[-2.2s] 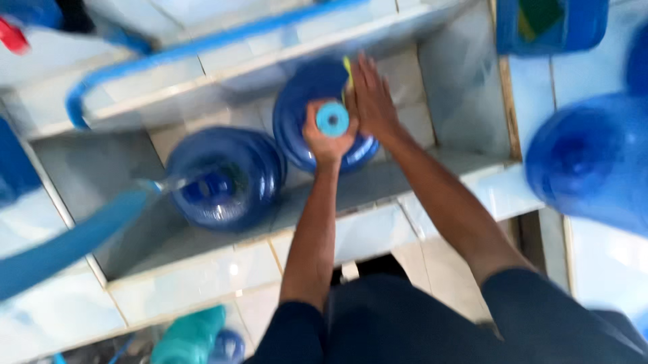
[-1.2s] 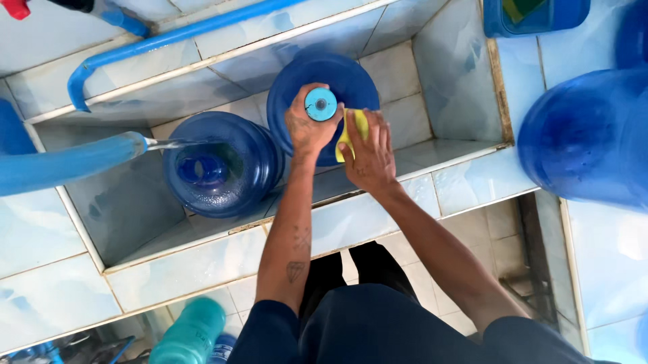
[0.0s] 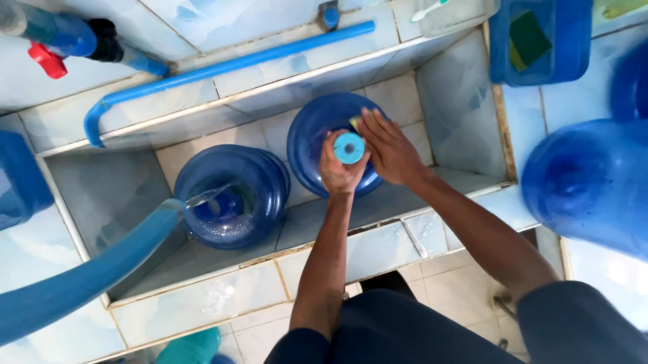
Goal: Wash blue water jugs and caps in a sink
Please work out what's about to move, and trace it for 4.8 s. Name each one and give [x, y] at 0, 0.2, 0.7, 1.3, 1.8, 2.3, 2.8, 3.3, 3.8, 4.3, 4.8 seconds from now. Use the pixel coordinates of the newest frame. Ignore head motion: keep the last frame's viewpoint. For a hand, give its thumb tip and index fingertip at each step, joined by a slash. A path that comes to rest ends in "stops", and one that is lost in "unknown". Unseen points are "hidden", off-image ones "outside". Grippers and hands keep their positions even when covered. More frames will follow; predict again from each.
yellow and green sponge: [358, 125] [346, 113] [342, 113] [381, 133] [361, 172] [350, 120] [361, 167] [368, 166] [366, 151] [368, 168] [379, 163]
left hand: [369, 145]/[344, 130] [362, 143]/[340, 135] [367, 145]/[340, 134] [369, 139]/[347, 131] [323, 135]/[305, 127] [308, 133]/[299, 130] [283, 128]/[298, 126] [293, 125]/[312, 127] [279, 145]/[296, 133] [292, 132]/[309, 133] [307, 121]/[324, 125]
right hand: [363, 139]/[356, 116] [356, 134]/[347, 112] [354, 132]/[344, 113] [370, 158]/[362, 136] [354, 183]/[361, 159] [340, 141]/[356, 109] [341, 182]/[363, 144] [346, 179]/[368, 139] [346, 172]/[370, 131] [349, 184]/[370, 142] [357, 171]/[379, 130]

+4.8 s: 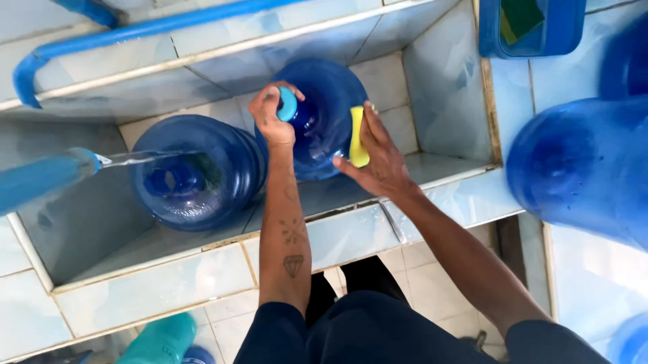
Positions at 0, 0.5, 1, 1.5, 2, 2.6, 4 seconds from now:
blue water jug with light blue cap: [318, 118] [315, 119] [299, 119] [296, 118] [291, 116] [292, 134] [321, 120]
yellow and green sponge: [358, 136] [350, 142] [329, 147] [324, 147] [319, 143] [299, 92] [317, 137]
left hand: [277, 83]/[298, 90] [290, 89]/[269, 89] [261, 84]/[239, 80] [256, 88]/[237, 83] [247, 79]/[226, 82] [246, 108]/[222, 104] [253, 108]/[242, 107]
right hand: [334, 145]/[359, 100] [331, 155]/[349, 119] [310, 161]/[332, 117] [306, 164]/[326, 117] [299, 164]/[321, 114] [288, 110]/[300, 77] [297, 162]/[318, 111]

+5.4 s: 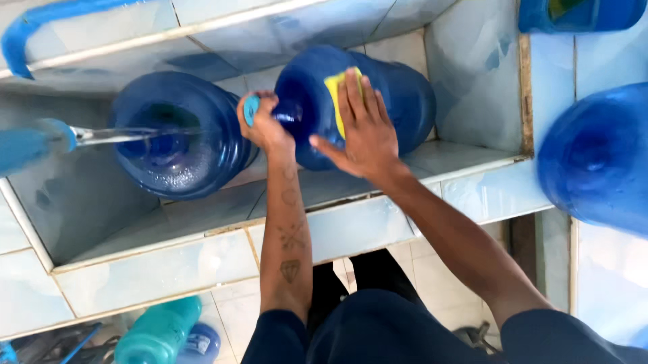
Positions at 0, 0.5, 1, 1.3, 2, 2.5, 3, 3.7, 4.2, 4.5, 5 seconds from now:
blue water jug with light blue cap: [346, 107] [345, 110] [342, 104] [349, 99] [339, 104] [339, 105] [337, 95] [350, 103] [346, 93] [342, 102] [346, 101]
yellow and green sponge: [339, 98] [344, 93] [354, 89] [361, 63] [350, 106] [356, 122] [366, 113] [385, 66] [381, 53] [377, 116] [382, 111]
left hand: [277, 97]/[260, 92] [271, 91]/[252, 89] [264, 86]/[248, 84] [280, 84]/[265, 79] [262, 82]/[258, 85] [265, 79]/[254, 81] [261, 69]/[246, 68] [280, 86]/[261, 76] [276, 83]/[256, 72] [263, 82]/[249, 85] [269, 83]/[254, 81]
right hand: [307, 132]/[337, 80] [326, 118]/[350, 72] [330, 116]/[361, 74] [338, 91]/[368, 51] [325, 129]/[358, 82] [336, 131]/[364, 91] [346, 123]/[374, 87] [366, 78]/[384, 64] [366, 69]/[382, 55] [359, 122]/[378, 93] [360, 119]/[385, 84]

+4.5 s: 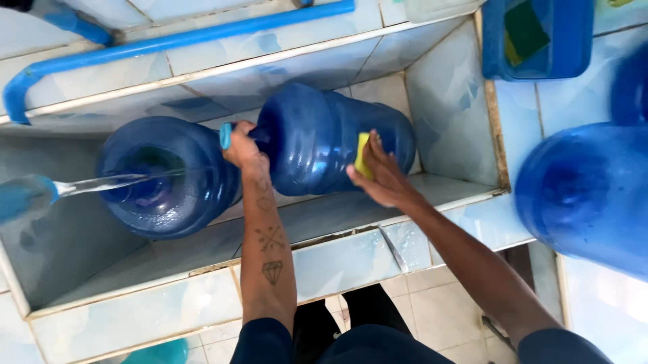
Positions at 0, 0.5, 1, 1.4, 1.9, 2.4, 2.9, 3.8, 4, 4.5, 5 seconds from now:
yellow and green sponge: [362, 155] [367, 150] [371, 131] [367, 163] [382, 155] [371, 157] [375, 155] [396, 158] [394, 109] [408, 118] [405, 114]
left hand: [253, 123]/[240, 125] [259, 124]/[245, 122] [263, 127]/[247, 120] [251, 125]/[243, 127] [238, 108]/[234, 116] [237, 118]/[242, 120] [238, 114]/[245, 115] [233, 107]/[242, 107] [233, 115]/[246, 117] [227, 123]/[236, 125] [229, 117]/[238, 118]
right hand: [345, 161]/[364, 132] [346, 158]/[370, 124] [352, 141]/[370, 116] [350, 162]/[369, 136] [359, 160]/[384, 133] [350, 168]/[375, 131] [355, 161]/[377, 129] [379, 163]/[397, 135] [377, 128]/[393, 108] [382, 129]/[409, 118] [386, 129]/[409, 119]

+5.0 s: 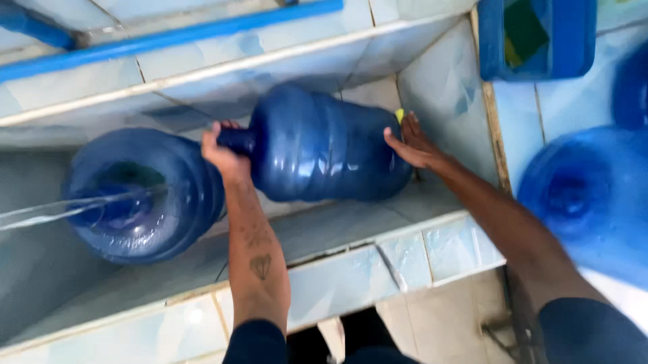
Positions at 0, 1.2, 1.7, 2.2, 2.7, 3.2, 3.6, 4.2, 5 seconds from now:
blue water jug with light blue cap: [324, 145] [325, 135] [326, 159] [327, 159] [329, 166] [316, 162] [326, 158] stops
yellow and green sponge: [400, 117] [416, 127] [468, 159] [481, 152] [501, 63] [460, 137] [401, 171] [151, 159] [140, 164]
left hand: [213, 125]/[223, 126] [208, 120]/[213, 117] [137, 179]/[156, 183] [122, 183]/[143, 181] [166, 219]/[168, 193] [333, 156]/[312, 149] [332, 171]/[294, 152] outside outside
right hand: [381, 134]/[404, 122] [415, 90]/[415, 112] [512, 127]/[465, 137] [531, 130]/[487, 138] [556, 31]/[507, 45] [546, 114]/[470, 123] [456, 160]/[394, 168] [63, 168]/[97, 175] [48, 159]/[93, 160]

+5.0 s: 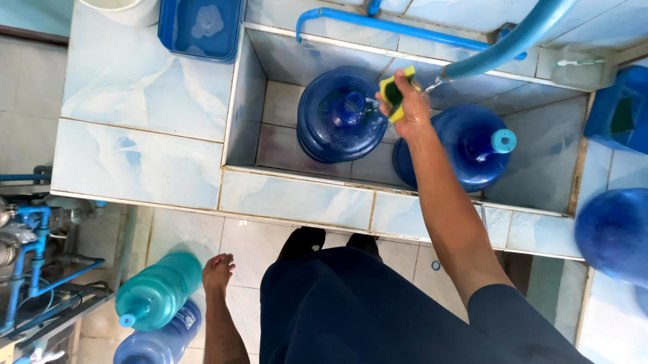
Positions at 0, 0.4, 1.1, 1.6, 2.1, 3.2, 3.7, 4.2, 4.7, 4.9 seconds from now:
yellow and green sponge: [395, 94] [412, 96] [411, 93] [315, 58] [196, 23] stops
thin metal knife: [484, 219] [484, 219] [484, 219] [484, 219] [484, 219] [484, 219] [484, 219] [480, 203] [535, 138] [517, 140]
left hand: [231, 257]/[228, 257] [236, 238]/[230, 238] [234, 251]/[233, 252] [235, 257]/[234, 257] [244, 302]/[248, 304] unknown
right hand: [399, 69]/[396, 80] [417, 73]/[404, 90] [420, 72]/[409, 89] [315, 49]/[319, 37] [204, 15]/[221, 11] [543, 189]/[544, 187] [593, 132]/[599, 130] [479, 205]/[483, 198] [538, 147]/[531, 138] [518, 136]/[506, 144]

